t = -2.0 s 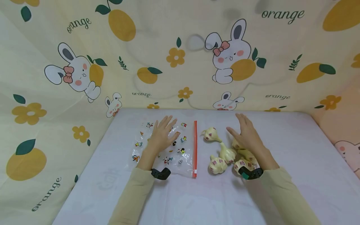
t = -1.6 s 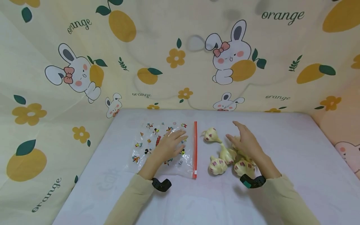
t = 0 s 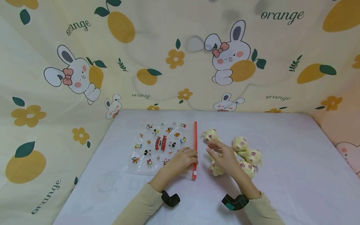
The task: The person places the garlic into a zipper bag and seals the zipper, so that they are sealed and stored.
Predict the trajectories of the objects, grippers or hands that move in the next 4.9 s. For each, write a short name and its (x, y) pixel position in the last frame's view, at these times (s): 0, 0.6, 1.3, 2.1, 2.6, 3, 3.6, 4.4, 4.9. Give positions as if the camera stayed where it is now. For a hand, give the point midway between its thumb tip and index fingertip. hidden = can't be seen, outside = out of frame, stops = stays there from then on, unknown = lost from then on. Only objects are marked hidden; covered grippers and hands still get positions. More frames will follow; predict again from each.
left hand: (199, 163) (196, 157) (198, 157) (200, 152) (196, 147) (190, 145) (186, 145) stops
right hand: (210, 147) (205, 145) (202, 149) (201, 149) (198, 149) (199, 150) (200, 153) (211, 171) (219, 162)

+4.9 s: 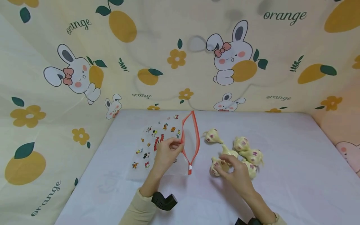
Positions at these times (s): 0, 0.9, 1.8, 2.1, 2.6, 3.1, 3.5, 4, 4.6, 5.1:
garlic bulb with purple streaks: (218, 167) (216, 167) (215, 167) (214, 163) (213, 153) (208, 147) (200, 144) (198, 143) (191, 144) hidden
right hand: (220, 162) (218, 166) (217, 167) (216, 162) (215, 152) (210, 146) (201, 144) (199, 143) (198, 142) (202, 144)

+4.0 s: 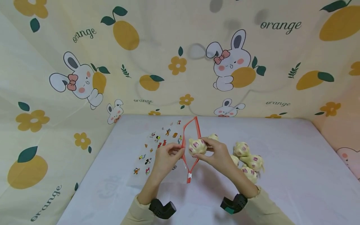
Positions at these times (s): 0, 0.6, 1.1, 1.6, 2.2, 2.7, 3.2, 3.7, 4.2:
right hand: (199, 148) (198, 147) (202, 149) (211, 152) (228, 156) (238, 161) (246, 170) (246, 175) (246, 176)

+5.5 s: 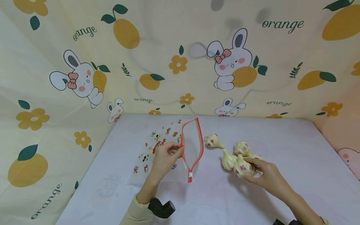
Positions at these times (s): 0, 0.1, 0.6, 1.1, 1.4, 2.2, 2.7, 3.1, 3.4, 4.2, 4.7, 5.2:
garlic bulb with purple streaks: (244, 168) (242, 166) (236, 160) (229, 156) (225, 155) (212, 151) (205, 151) (201, 151) (200, 150) hidden hidden hidden
right hand: (247, 168) (246, 167) (239, 160) (232, 156) (229, 153) (215, 151) (207, 150) (203, 149) (202, 149) (206, 152) (212, 153) (221, 153)

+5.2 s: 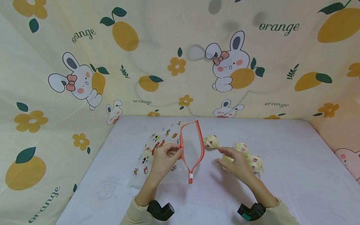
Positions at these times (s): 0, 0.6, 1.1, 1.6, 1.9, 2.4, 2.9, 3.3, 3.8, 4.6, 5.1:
cream-colored garlic bulb: (227, 162) (227, 162) (227, 162) (227, 162) (227, 162) (227, 162) (229, 163) (228, 162) (228, 161) (227, 157) (224, 154)
right hand: (220, 154) (228, 154) (232, 156) (232, 157) (232, 158) (232, 160) (231, 164) (232, 163) (232, 162) (231, 157) (228, 154)

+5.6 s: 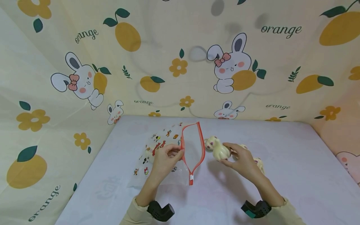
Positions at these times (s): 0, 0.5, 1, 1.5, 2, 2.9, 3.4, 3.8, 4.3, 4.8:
cream-colored garlic bulb: (222, 153) (216, 150) (211, 148) (205, 148) (200, 150) (181, 153) stops
right hand: (225, 153) (220, 151) (215, 148) (208, 149) (204, 151) (203, 152) (209, 150) (215, 144) (219, 141) (219, 140)

